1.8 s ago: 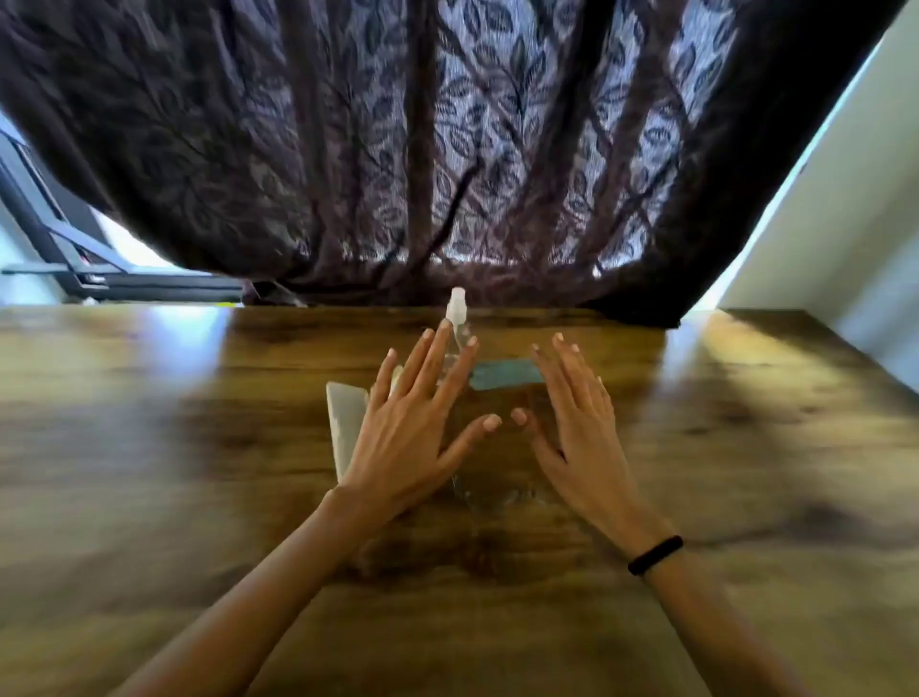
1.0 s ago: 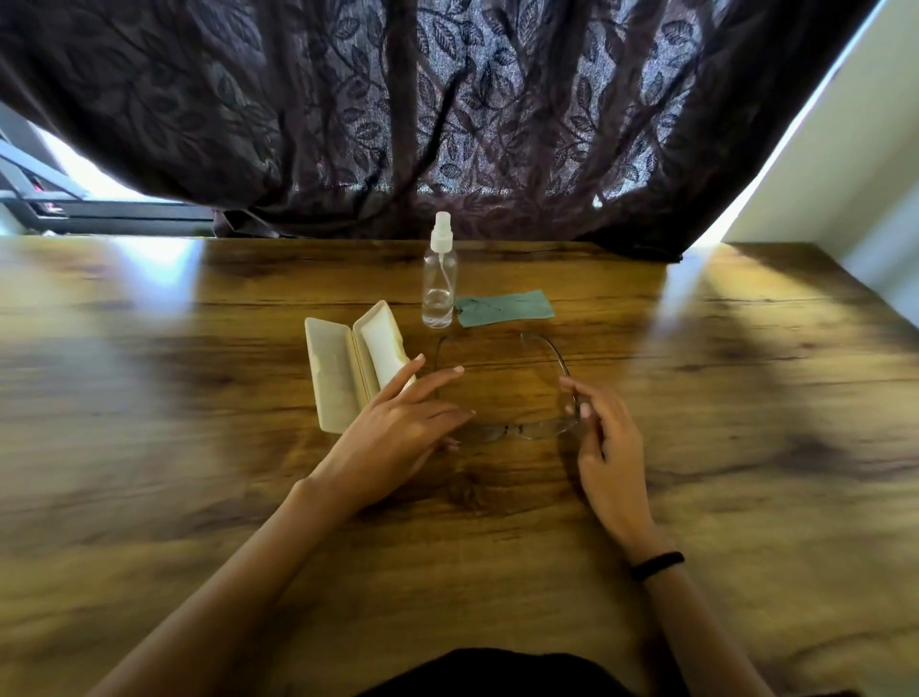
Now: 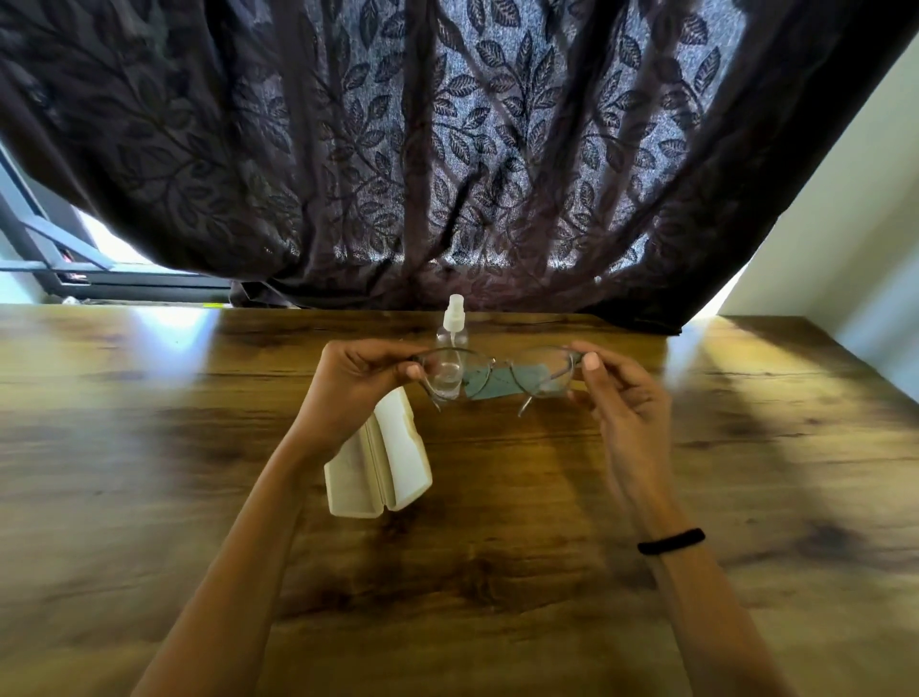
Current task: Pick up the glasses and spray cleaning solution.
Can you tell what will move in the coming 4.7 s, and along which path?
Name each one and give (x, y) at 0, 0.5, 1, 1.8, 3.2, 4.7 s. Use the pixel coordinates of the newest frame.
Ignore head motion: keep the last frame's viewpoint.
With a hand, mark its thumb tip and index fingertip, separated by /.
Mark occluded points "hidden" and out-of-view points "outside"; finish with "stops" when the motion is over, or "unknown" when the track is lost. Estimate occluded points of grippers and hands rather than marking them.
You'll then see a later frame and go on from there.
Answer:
clear-framed eyeglasses: (500, 369) (473, 355) (474, 347) (490, 327) (473, 344) (476, 327)
clear spray bottle with white nozzle: (451, 349) (451, 349) (449, 346) (638, 350) (527, 414) (556, 411)
left hand: (425, 368)/(444, 346) (419, 370)/(440, 353) (417, 371)/(438, 354) (425, 351)/(436, 323) (429, 360)/(435, 327) (421, 347)/(427, 317)
right hand: (587, 361)/(574, 343) (490, 325)/(482, 306) (458, 359)/(447, 330) (664, 318)/(629, 306) (497, 388)/(519, 326) (631, 335)/(620, 319)

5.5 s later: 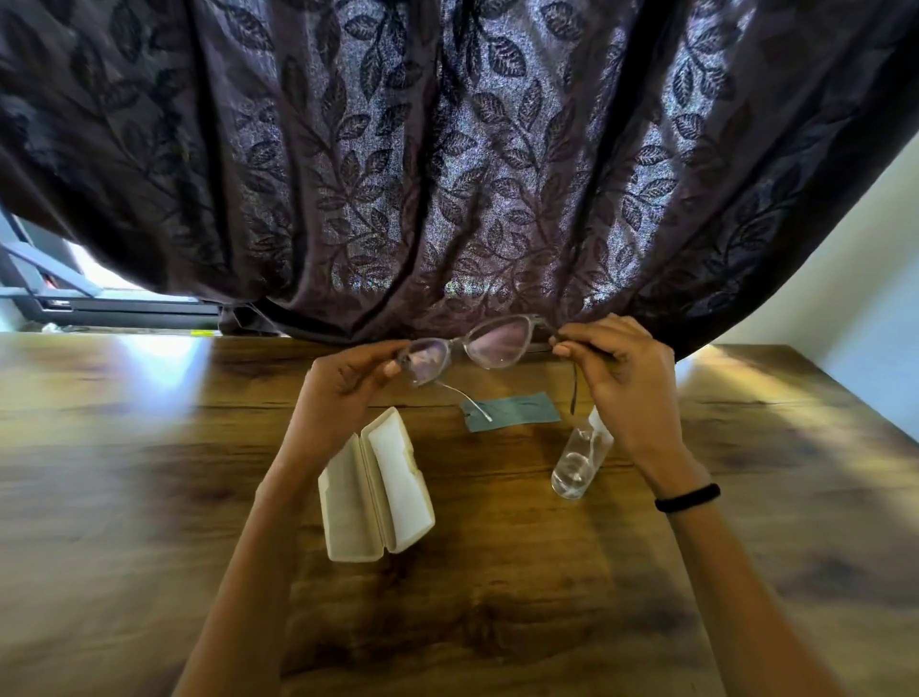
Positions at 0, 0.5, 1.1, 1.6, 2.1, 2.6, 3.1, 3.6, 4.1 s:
clear-framed eyeglasses: (462, 348) (494, 371) (478, 375) (453, 371) (463, 368) stops
clear spray bottle with white nozzle: (584, 451) (584, 451) (584, 451) (583, 446) (562, 447) (502, 430) (500, 429) (545, 430) (571, 425)
left hand: (395, 366)/(407, 330) (481, 370)/(483, 346) (443, 375)/(443, 361) (407, 371)/(394, 349) (414, 372)/(406, 349) (418, 374)/(410, 348) (423, 373)/(415, 348) (417, 371)/(410, 344) (413, 369)/(403, 341)
right hand: (562, 341)/(554, 329) (531, 349)/(512, 343) (527, 365)/(529, 325) (571, 438)/(614, 375) (548, 422)/(574, 365) (467, 415)/(482, 346) (465, 409)/(479, 346) (518, 399)/(543, 344) (558, 394)/(615, 338)

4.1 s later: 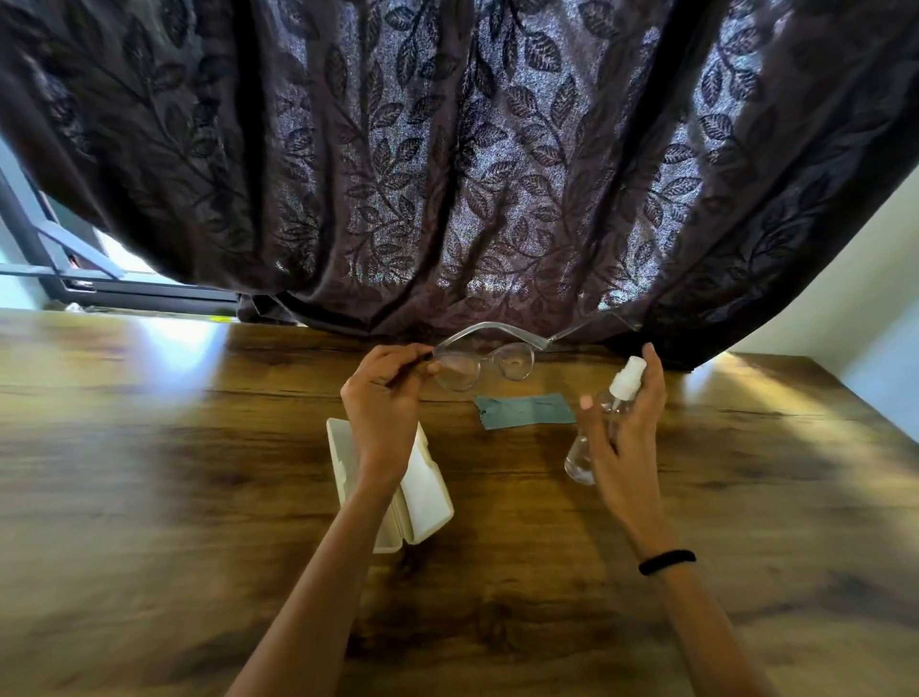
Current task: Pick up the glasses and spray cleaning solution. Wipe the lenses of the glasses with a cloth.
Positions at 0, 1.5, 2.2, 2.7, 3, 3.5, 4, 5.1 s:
clear-framed eyeglasses: (485, 361) (463, 342) (465, 344) (458, 336) (466, 336) (473, 323) stops
green cleaning cloth: (524, 411) (517, 400) (482, 380) (449, 385) (464, 340) (444, 338) (441, 355) (429, 362)
left hand: (434, 363)/(426, 335) (411, 351)/(404, 329) (416, 352)/(407, 327) (405, 345)/(400, 321) (417, 346)/(408, 321) (420, 345)/(408, 316) (416, 340)/(401, 312) (413, 341)/(398, 311)
right hand: (579, 394)/(640, 341) (513, 414)/(503, 385) (500, 382)/(492, 384) (524, 366)/(520, 370) (502, 369)/(502, 328) (462, 374)/(455, 336) (471, 371)/(452, 339) (459, 376)/(425, 329)

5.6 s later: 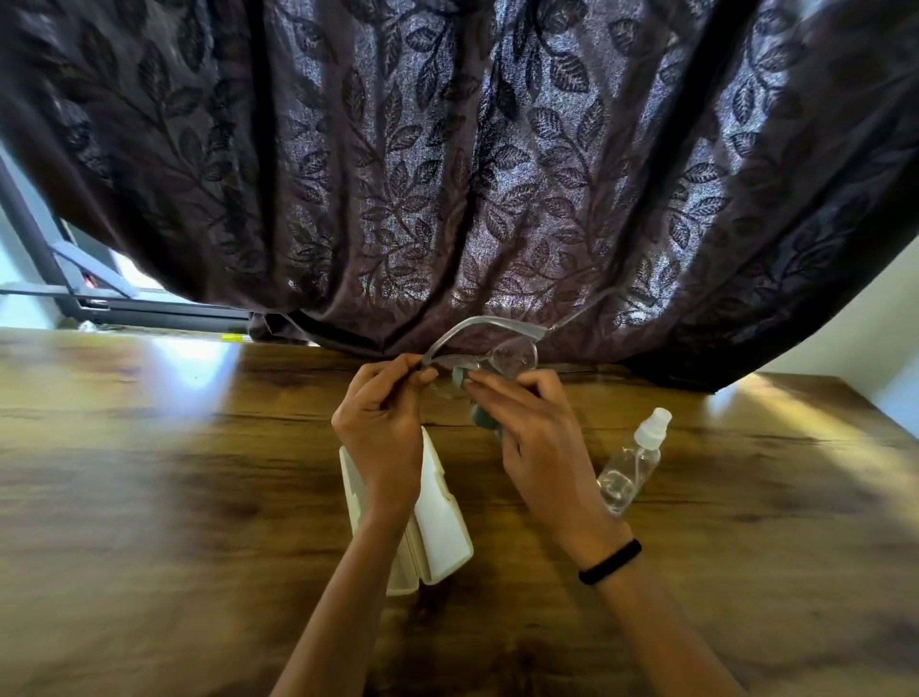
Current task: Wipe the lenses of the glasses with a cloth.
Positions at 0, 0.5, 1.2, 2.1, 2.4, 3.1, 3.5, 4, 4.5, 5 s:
green cleaning cloth: (481, 408) (459, 431) (537, 398) (525, 407) (524, 417) (518, 418) (529, 411) (531, 416) (539, 454) (546, 482)
left hand: (426, 369)/(414, 341) (418, 366)/(403, 338) (429, 367)/(420, 339) (419, 368)/(412, 337) (404, 366)/(386, 335) (409, 374)/(407, 343) (409, 370)/(409, 344) (402, 365)/(384, 336) (411, 366)/(396, 341) (425, 366)/(422, 350)
right hand: (496, 415)/(469, 375) (474, 418)/(438, 377) (559, 391)/(530, 349) (544, 406)/(510, 354) (544, 418)/(506, 374) (533, 417)/(497, 365) (546, 415)/(518, 352) (546, 422)/(522, 364) (557, 444)/(534, 406) (572, 362)/(567, 340)

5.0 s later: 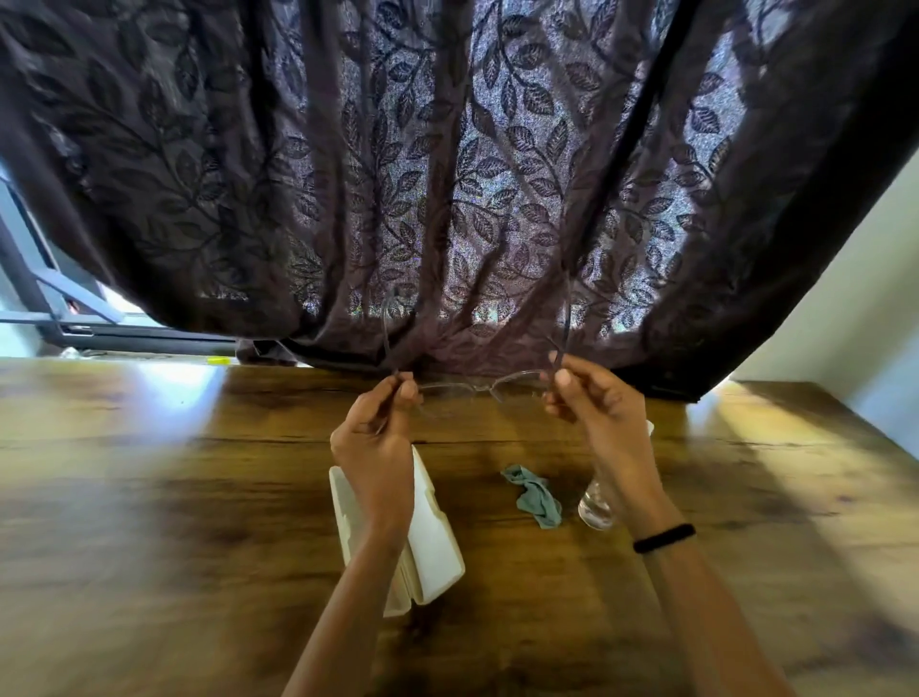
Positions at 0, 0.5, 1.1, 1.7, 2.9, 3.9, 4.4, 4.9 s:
clear-framed eyeglasses: (481, 388) (506, 400) (499, 429) (493, 384) (492, 364) (479, 373) (484, 355) (472, 349)
green cleaning cloth: (534, 496) (534, 496) (534, 496) (534, 496) (534, 496) (503, 402) (504, 376) (493, 381)
left hand: (413, 385)/(409, 369) (423, 378)/(383, 340) (508, 398)/(511, 355) (454, 380)/(460, 360) (407, 385)/(420, 365) (460, 387)/(460, 379) (455, 376)/(456, 369) (440, 373)/(444, 366)
right hand: (555, 377)/(549, 356) (568, 356)/(562, 350) (524, 384)/(515, 375) (522, 391)/(519, 364) (552, 386)/(543, 359) (499, 369)/(484, 339) (515, 379)/(492, 341) (506, 400)/(471, 358)

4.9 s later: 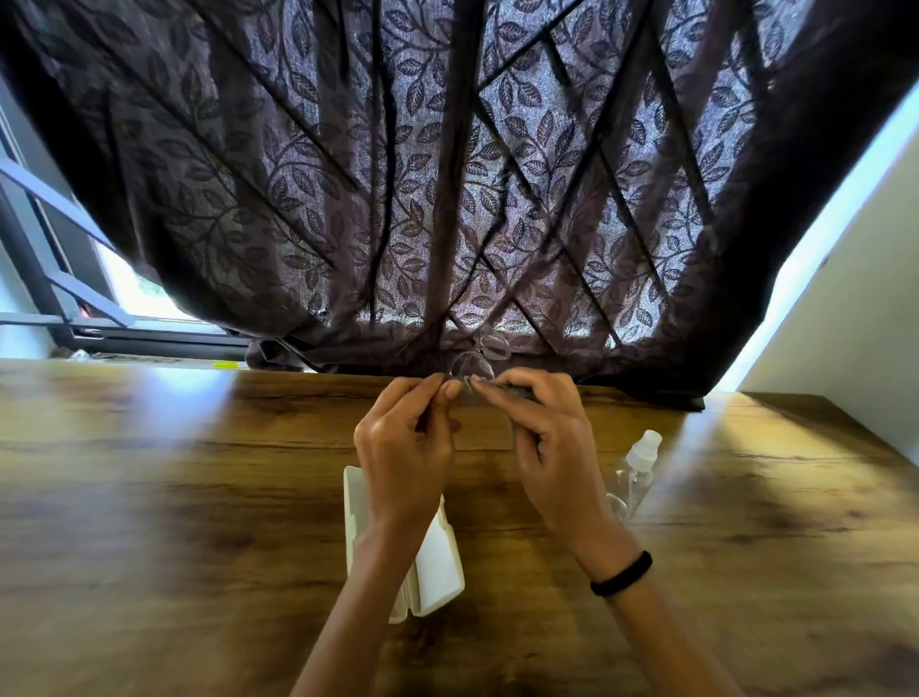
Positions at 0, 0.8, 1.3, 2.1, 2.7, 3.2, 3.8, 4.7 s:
clear-framed eyeglasses: (481, 358) (485, 352) (476, 350) (477, 355) (483, 351) (469, 345) (465, 338) (473, 338)
green cleaning cloth: (503, 391) (536, 388) (510, 365) (509, 370) (525, 363) (491, 398) (486, 449) (430, 459)
left hand: (450, 382)/(453, 374) (450, 379)/(450, 370) (443, 380)/(446, 366) (444, 380)/(445, 363) (437, 376)/(442, 358) (431, 371)/(435, 352) (434, 364)/(437, 352) (431, 357)/(441, 352)
right hand: (514, 410)/(480, 367) (542, 373)/(515, 338) (512, 345)/(484, 318) (515, 357)/(486, 329) (528, 341)/(503, 315) (489, 367)/(469, 334) (489, 419)/(477, 397) (419, 417)/(421, 406)

